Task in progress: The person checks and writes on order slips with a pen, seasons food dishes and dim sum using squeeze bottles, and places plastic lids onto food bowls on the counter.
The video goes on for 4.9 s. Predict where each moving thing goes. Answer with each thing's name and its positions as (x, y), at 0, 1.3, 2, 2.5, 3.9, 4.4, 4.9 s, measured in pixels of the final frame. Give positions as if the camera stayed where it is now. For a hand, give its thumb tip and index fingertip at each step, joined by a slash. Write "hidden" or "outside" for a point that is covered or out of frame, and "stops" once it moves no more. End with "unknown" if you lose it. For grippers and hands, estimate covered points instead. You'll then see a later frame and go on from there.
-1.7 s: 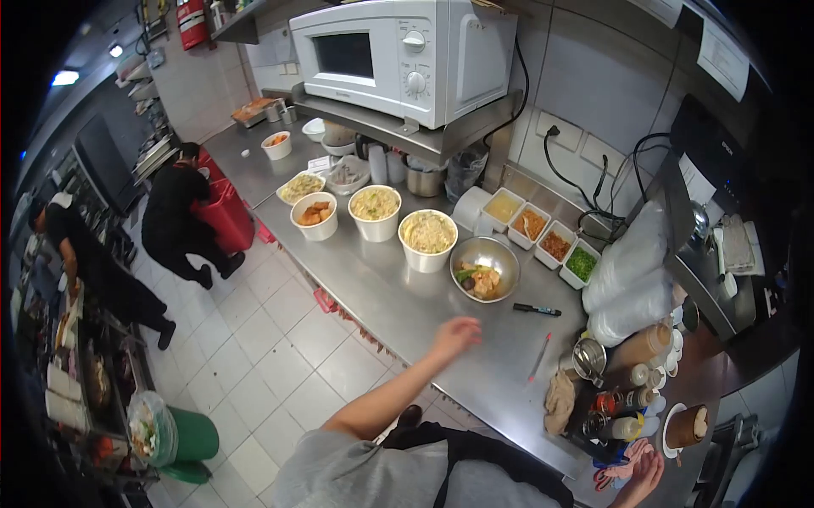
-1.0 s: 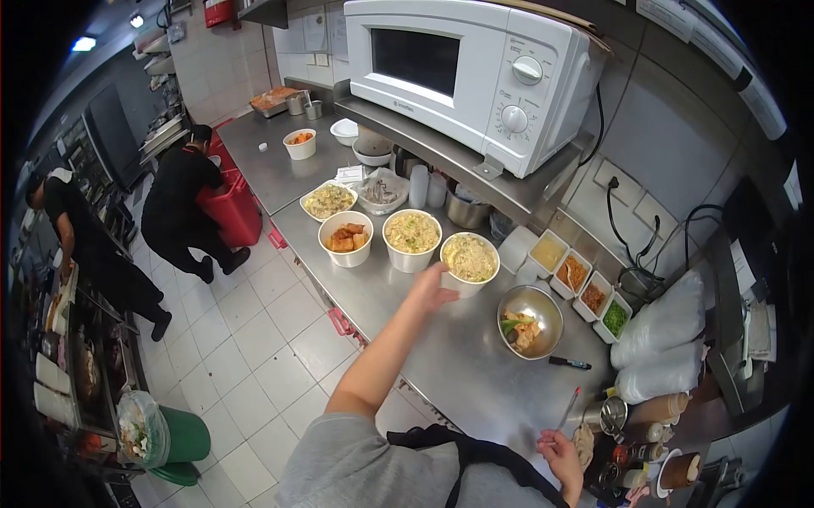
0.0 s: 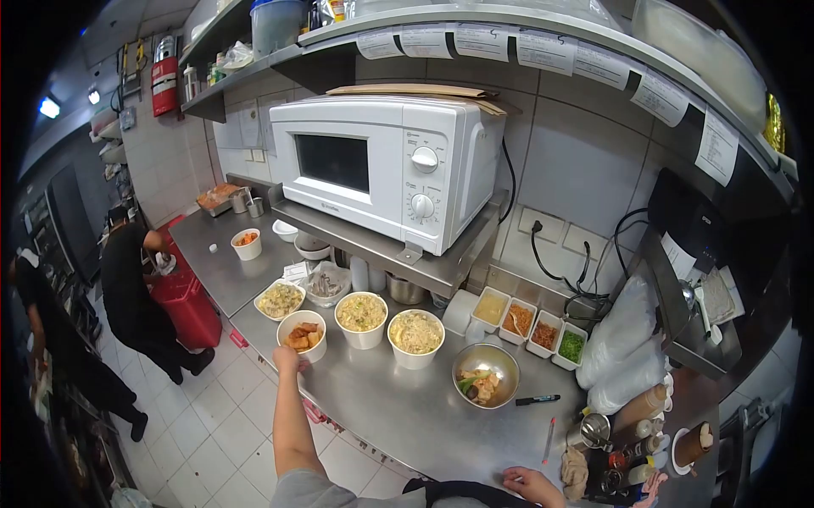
white paper bowl of fried pieces: (303, 337) (471, 441) (467, 431) (451, 417) (494, 436) (510, 438) (510, 438)
white paper bowl of fried rice: (361, 317) (364, 319) (373, 384) (400, 408) (421, 417) (452, 419) (448, 410)
left hand: (287, 343)/(293, 350) (338, 307)/(340, 309) (342, 378)/(346, 371) (398, 370)/(408, 374) (407, 379)/(419, 383) (427, 379)/(442, 382) (480, 24)/(471, 51)
right hand: (505, 484)/(505, 474) (508, 440)/(501, 438) (506, 432)/(503, 435) (478, 418)/(477, 418) (533, 441)/(534, 437) (557, 423)/(555, 422) (625, 26)/(622, 27)

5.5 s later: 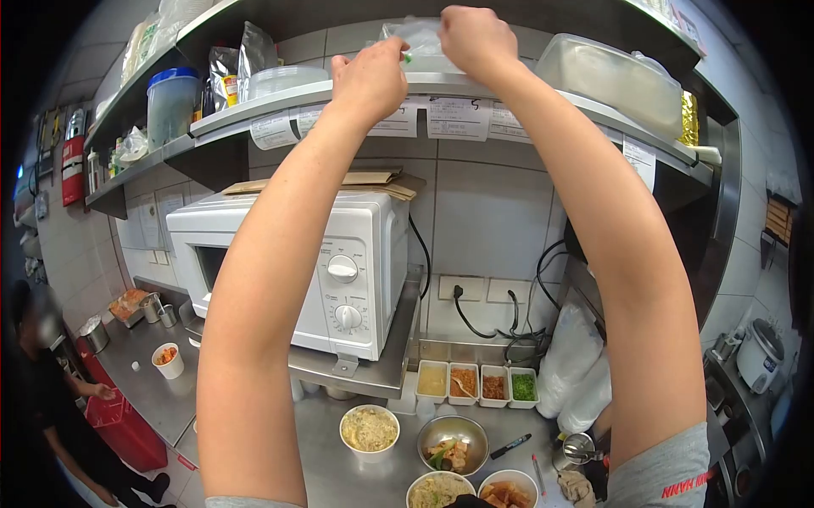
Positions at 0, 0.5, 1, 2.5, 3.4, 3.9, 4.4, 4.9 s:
clear plastic lid: hidden (569, 322) (438, 497) (425, 504) stops
clear plastic lid: hidden hidden hidden hidden (356, 24) (578, 389) (518, 495) (520, 499)
left hand: (391, 68)/(402, 50) (406, 302)/(419, 297) (403, 486)/(412, 486) (432, 30)/(436, 13) (335, 36)/(315, 40) (536, 367)/(532, 358) (502, 475)/(490, 472) (508, 480)/(506, 481)
right hand: (448, 30)/(453, 36) (553, 257)/(539, 252) (464, 480)/(460, 469) (522, 464)/(517, 460) (565, 456)/(559, 454) (607, 443)/(617, 409) (544, 478)/(542, 474) (542, 490)/(538, 469)

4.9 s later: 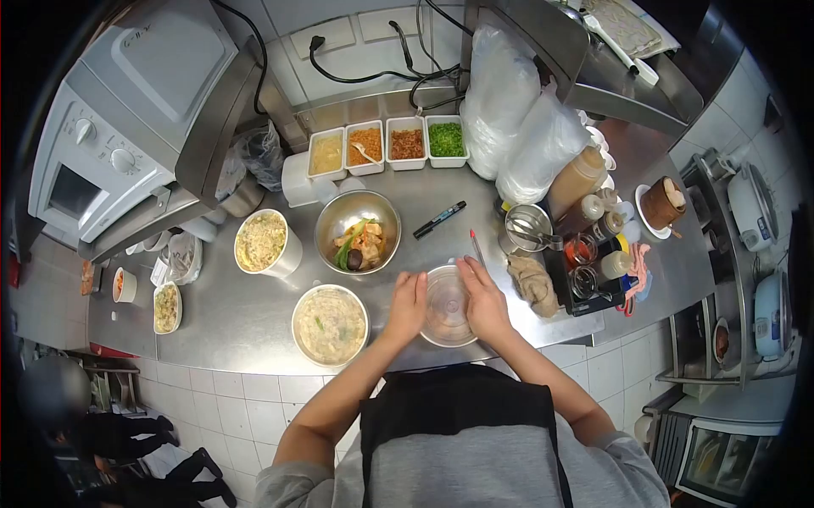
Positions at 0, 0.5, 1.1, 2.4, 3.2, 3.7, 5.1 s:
strip of clear tape: hidden hidden (630, 310) (452, 310) hidden hidden (465, 311)
strip of clear tape: hidden hidden hidden hidden hidden (648, 300) (323, 322)
left hand: (425, 278)/(427, 277) (429, 260)/(426, 243) (635, 313)/(640, 321) (407, 266)/(397, 264) (471, 399)/(452, 399) (638, 294)/(641, 302) (276, 305)/(272, 307)
right hand: (477, 292)/(464, 261) (523, 304)/(520, 284) (643, 284)/(640, 291) (493, 341)/(489, 340) (635, 302)/(631, 300) (658, 308)/(658, 312) (379, 344)/(376, 302)

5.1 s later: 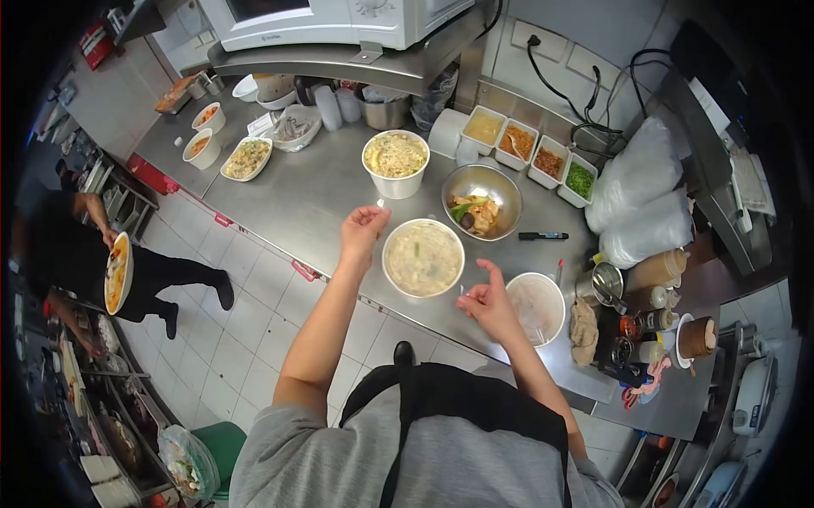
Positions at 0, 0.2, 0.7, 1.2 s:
white paper bowl of fried rice: (422, 259) (424, 260) (423, 253) (436, 248)
clear plastic lid: (422, 258) (424, 259) (423, 251) (436, 247)
black marker pen: (543, 236) (543, 236) (543, 236) (559, 209)
left hand: (386, 212)/(379, 212) (403, 234)/(399, 237) (443, 267)/(452, 235) (437, 247)/(435, 218)
right hand: (460, 298)/(476, 263) (452, 294)/(465, 257) (524, 250)/(518, 234) (563, 222)/(566, 208)

